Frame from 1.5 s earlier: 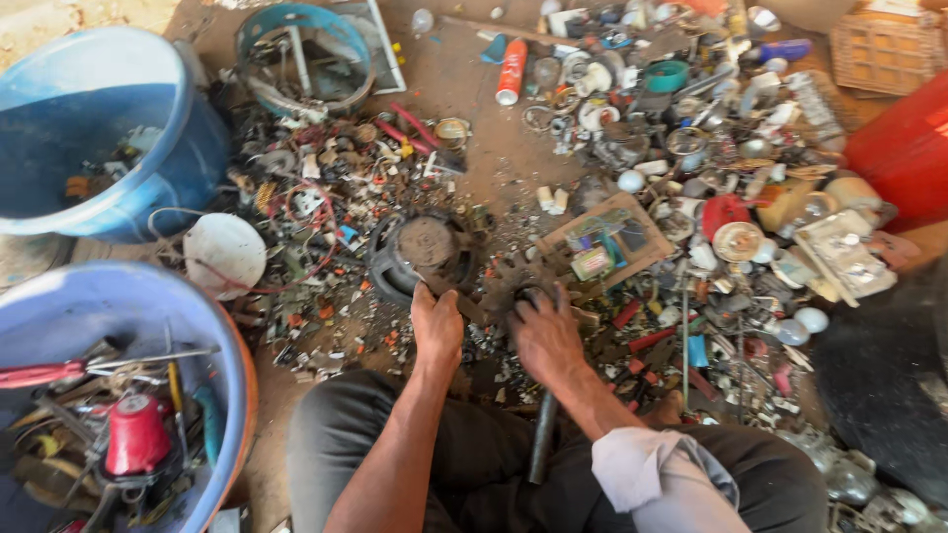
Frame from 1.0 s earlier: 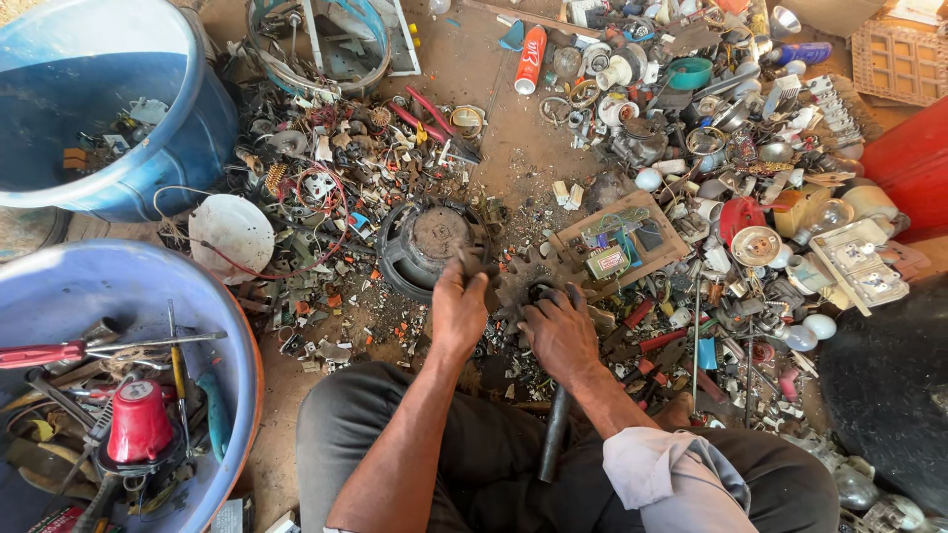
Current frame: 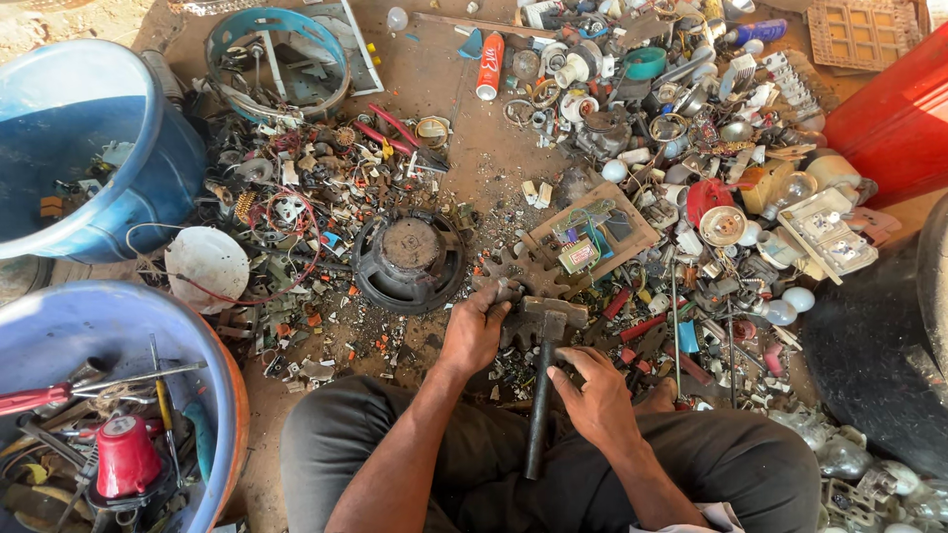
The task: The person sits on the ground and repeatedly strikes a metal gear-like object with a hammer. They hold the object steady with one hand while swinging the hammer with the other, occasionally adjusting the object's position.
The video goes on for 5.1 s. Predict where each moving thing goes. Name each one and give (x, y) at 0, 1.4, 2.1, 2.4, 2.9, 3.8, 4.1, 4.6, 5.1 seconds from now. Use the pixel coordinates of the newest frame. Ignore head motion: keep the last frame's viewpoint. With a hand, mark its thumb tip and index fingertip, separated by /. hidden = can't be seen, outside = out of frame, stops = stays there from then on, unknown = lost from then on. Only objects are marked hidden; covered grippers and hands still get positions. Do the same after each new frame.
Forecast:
metal-handled hammer: (544, 373) (590, 377) (625, 366) (605, 347) (607, 350) (577, 338) (601, 356) (590, 344) (563, 349)
left hand: (509, 304)/(515, 288) (499, 321)/(497, 305) (498, 317)/(498, 300) (496, 315)/(497, 297) (498, 313)/(496, 298) (499, 316)/(495, 304) (492, 322)/(496, 302) stops
right hand: (553, 372)/(559, 351) (552, 380)/(561, 343) (582, 375)/(609, 314) (575, 364)/(593, 291) (583, 368)/(603, 301) (567, 357)/(583, 304) (579, 364)/(594, 319) (579, 373)/(596, 324) (564, 377)/(579, 333)

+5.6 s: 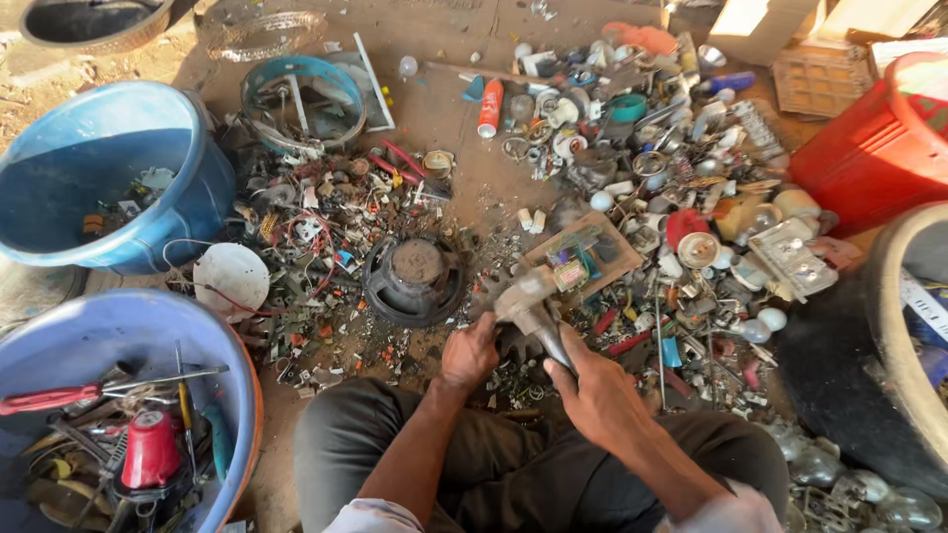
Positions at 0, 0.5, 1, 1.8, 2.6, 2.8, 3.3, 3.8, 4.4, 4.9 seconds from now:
metal-handled hammer: (548, 333) (542, 334) (547, 334) (572, 331) (588, 408) (579, 417) (560, 427) stops
flat steel chisel: hidden hidden hidden (498, 320) (457, 298) (431, 299) (439, 303) (488, 313) stops
left hand: (484, 340)/(493, 319) (482, 341)/(489, 321) (482, 342)/(492, 324) (484, 340)/(490, 323) (470, 307)/(463, 300) (448, 304)/(444, 295) (464, 310)/(457, 309) (487, 327)/(483, 307) (491, 330)/(478, 317) (489, 329)/(472, 312)
right hand: (552, 370)/(565, 326) (546, 367)/(557, 325) (548, 367)/(555, 321) (568, 376)/(587, 330) (572, 403)/(576, 409) (565, 417)/(581, 407) (490, 390)/(494, 391) (495, 405)/(504, 392) outside (539, 428)/(578, 389)

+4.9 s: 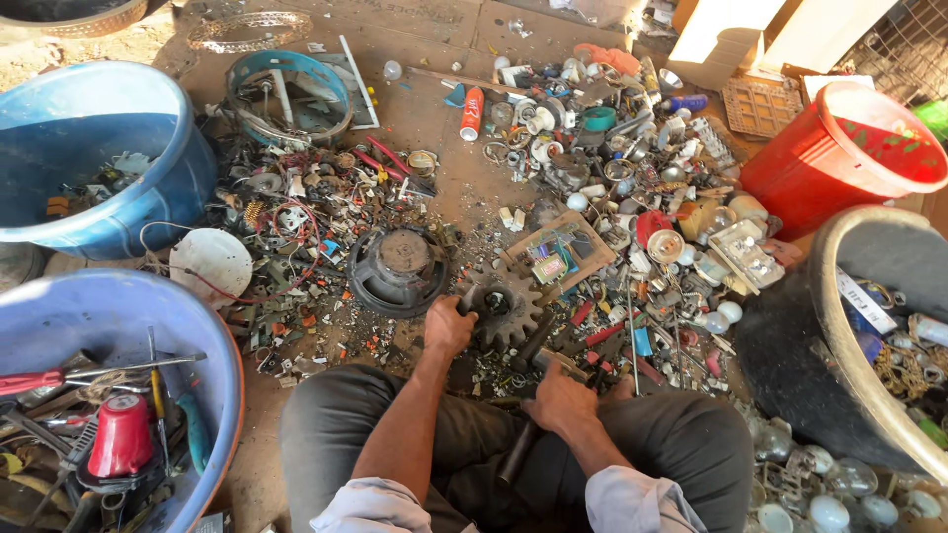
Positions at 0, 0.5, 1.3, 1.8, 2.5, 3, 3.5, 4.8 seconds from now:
metal-handled hammer: (538, 407) (542, 373) (506, 321) (514, 319) (530, 362) stops
flat steel chisel: (468, 301) (469, 300) (463, 293) (461, 297) (491, 323) (421, 298) (349, 250) (359, 250)
left hand: (475, 314)/(458, 298) (479, 313)/(463, 298) (473, 308)/(463, 302) (471, 309)/(461, 304) (508, 346)/(508, 340) (449, 303)/(446, 302) (359, 251)/(358, 256) (384, 260)/(385, 252)
right hand: (524, 405)/(560, 368) (558, 356)/(556, 357) (507, 341)/(506, 301) (508, 335)/(517, 295) (532, 360)/(544, 332) (867, 513)/(877, 501) (749, 387)/(767, 372) (555, 359)/(559, 346)

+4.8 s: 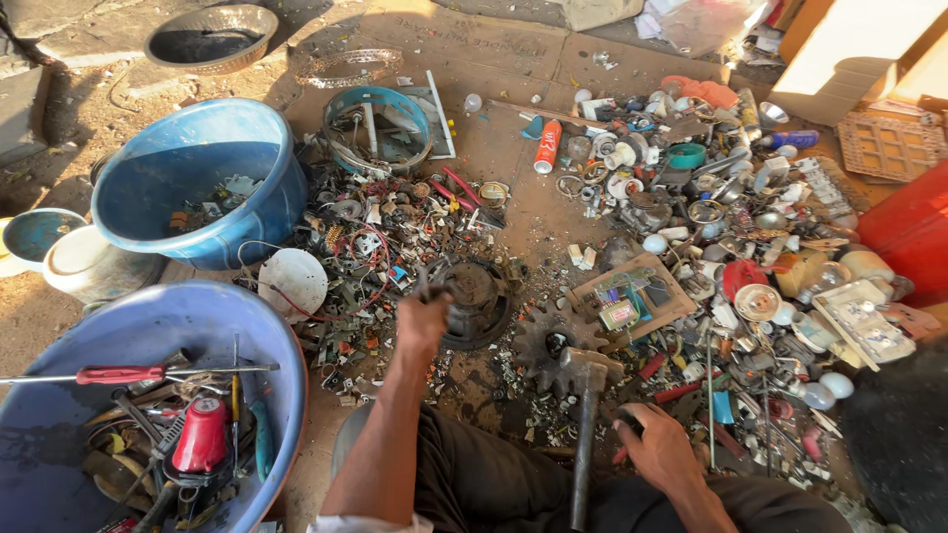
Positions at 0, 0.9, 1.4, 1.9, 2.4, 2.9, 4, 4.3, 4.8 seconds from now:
metal-handled hammer: (587, 422) (587, 422) (587, 422) (587, 422) (587, 422) (587, 422) (599, 415) (657, 412) (636, 381)
flat steel chisel: (424, 287) (546, 351) (551, 353) (547, 352) (541, 325) (554, 333) (554, 354) (556, 350) (556, 345)
left hand: (447, 299)/(448, 291) (529, 360)/(542, 346) (535, 358)/(549, 347) (528, 358)/(545, 348) (549, 334)/(556, 318) (565, 342)/(568, 334) (556, 360)/(559, 352) (560, 360)/(559, 353) (551, 356)/(560, 353)
right hand: (619, 424)/(625, 410) (617, 426)/(620, 411) (616, 427)/(617, 412) (617, 428)/(619, 413) (617, 427)/(621, 413) (616, 427)/(618, 412) (596, 414)/(590, 411) (638, 443)/(662, 400) (632, 423)/(651, 367)

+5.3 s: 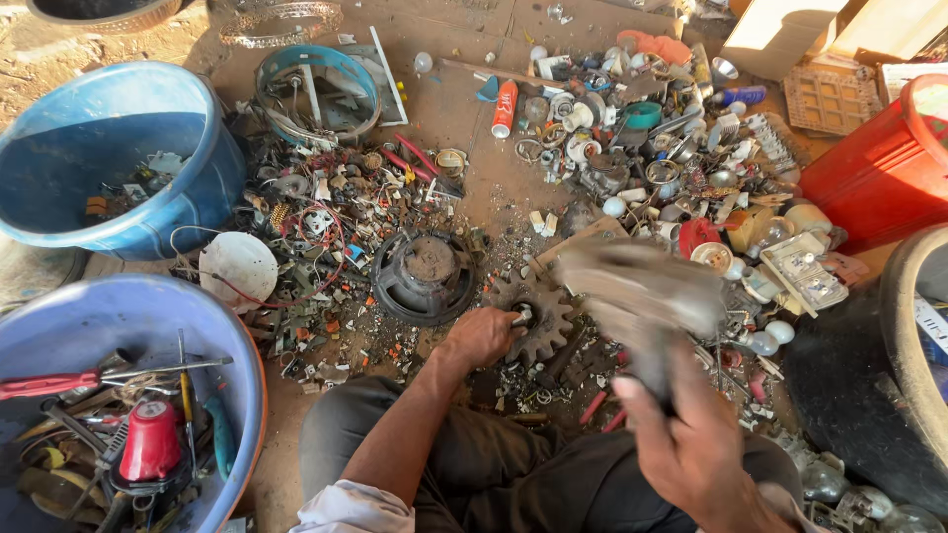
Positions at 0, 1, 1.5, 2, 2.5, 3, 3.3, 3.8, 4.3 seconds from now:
metal-handled hammer: (649, 348) (642, 343) (637, 345) (633, 357) (604, 368) (590, 426) (582, 441) (574, 448) (574, 448)
flat steel chisel: (517, 317) (515, 319) (520, 318) (517, 317) (503, 311) (486, 308) (516, 317) (513, 314) (523, 335)
left hand: (522, 329)/(516, 329) (521, 329)/(512, 330) (523, 331)/(516, 330) (522, 330)/(513, 329) (516, 328)/(507, 327) (486, 316)/(491, 309) (504, 330)/(512, 316) (505, 331)/(508, 319) (524, 361)/(530, 358)
right hand: (622, 389)/(642, 335) (620, 375)/(637, 334) (614, 377)/(641, 326) (607, 379)/(637, 328) (595, 380)/(592, 350) (575, 430)/(583, 421) (566, 422)/(570, 406) (523, 336)/(519, 325) (535, 373)/(545, 352)

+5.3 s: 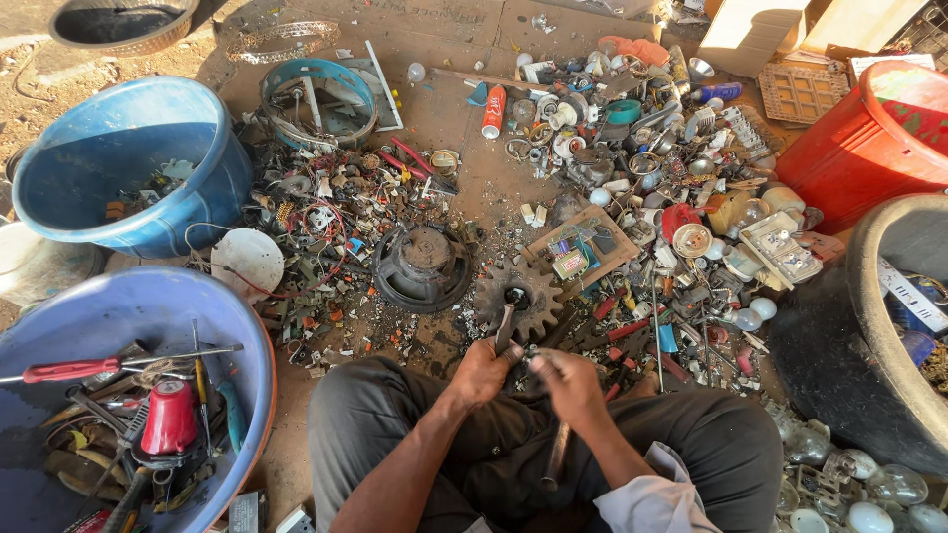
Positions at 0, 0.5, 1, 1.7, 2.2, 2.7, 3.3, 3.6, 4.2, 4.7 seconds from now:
flat steel chisel: (504, 329) (478, 312) (465, 308) (538, 346) (352, 267) (381, 216) (408, 205) (517, 290) (510, 290) (485, 260)
left hand: (522, 347)/(523, 356) (502, 329)/(506, 333) (490, 316)/(492, 331) (551, 362)/(550, 368) (385, 265)/(388, 266) (396, 211)/(385, 226) (426, 218)/(427, 216) (502, 312)/(510, 306) (514, 302)/(504, 300) (499, 282)/(500, 280)
right hand: (537, 362)/(539, 349) (543, 372)/(544, 352) (503, 457)/(506, 443) (592, 379)/(566, 379) (814, 505)/(808, 483) (749, 413)/(760, 395) (726, 415)/(738, 400) (726, 409)/(736, 396) stops

